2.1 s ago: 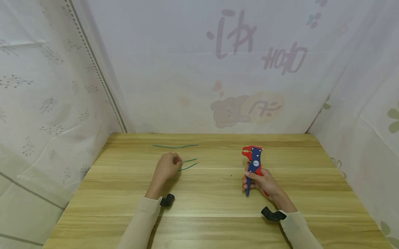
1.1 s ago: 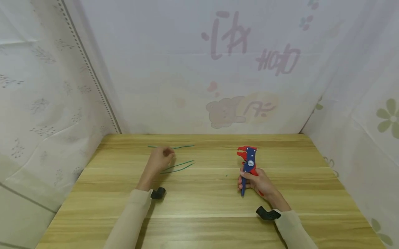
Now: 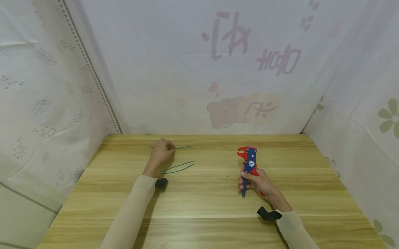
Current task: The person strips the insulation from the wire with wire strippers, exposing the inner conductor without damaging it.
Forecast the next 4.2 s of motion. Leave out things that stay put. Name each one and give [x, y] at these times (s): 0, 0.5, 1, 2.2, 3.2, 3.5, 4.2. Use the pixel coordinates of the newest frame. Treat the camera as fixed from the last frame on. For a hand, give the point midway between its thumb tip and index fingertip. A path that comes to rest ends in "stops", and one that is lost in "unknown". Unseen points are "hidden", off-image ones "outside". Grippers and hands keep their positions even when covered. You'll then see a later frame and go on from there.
red and blue wire stripper: [251, 166] [251, 166] [250, 166] [249, 167] [247, 166] [246, 167] [241, 169]
thin green wire: [173, 148] [173, 150] [173, 151] [181, 153] [191, 155] [194, 156] [196, 157]
left hand: [170, 151] [169, 152] [169, 153] [178, 155] [189, 157] [191, 159] [193, 160]

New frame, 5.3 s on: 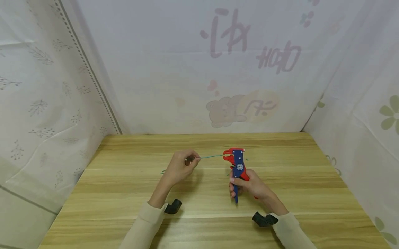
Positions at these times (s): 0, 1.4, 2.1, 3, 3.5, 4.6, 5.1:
red and blue wire stripper: [239, 169] [238, 171] [238, 170] [244, 167] [246, 167] [254, 165] [258, 165]
thin green wire: [202, 158] [202, 159] [202, 160] [189, 155] [182, 155] [174, 156] [173, 158]
left hand: [195, 161] [198, 163] [197, 162] [186, 157] [182, 157] [174, 157] [172, 160]
right hand: [226, 181] [226, 183] [226, 183] [232, 177] [235, 176] [242, 174] [248, 174]

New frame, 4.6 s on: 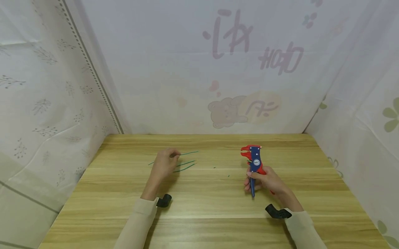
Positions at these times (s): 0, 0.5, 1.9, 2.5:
red and blue wire stripper: [256, 165] [259, 166] [270, 169] [271, 169]
right hand: [244, 174] [249, 175] [268, 176] [270, 174]

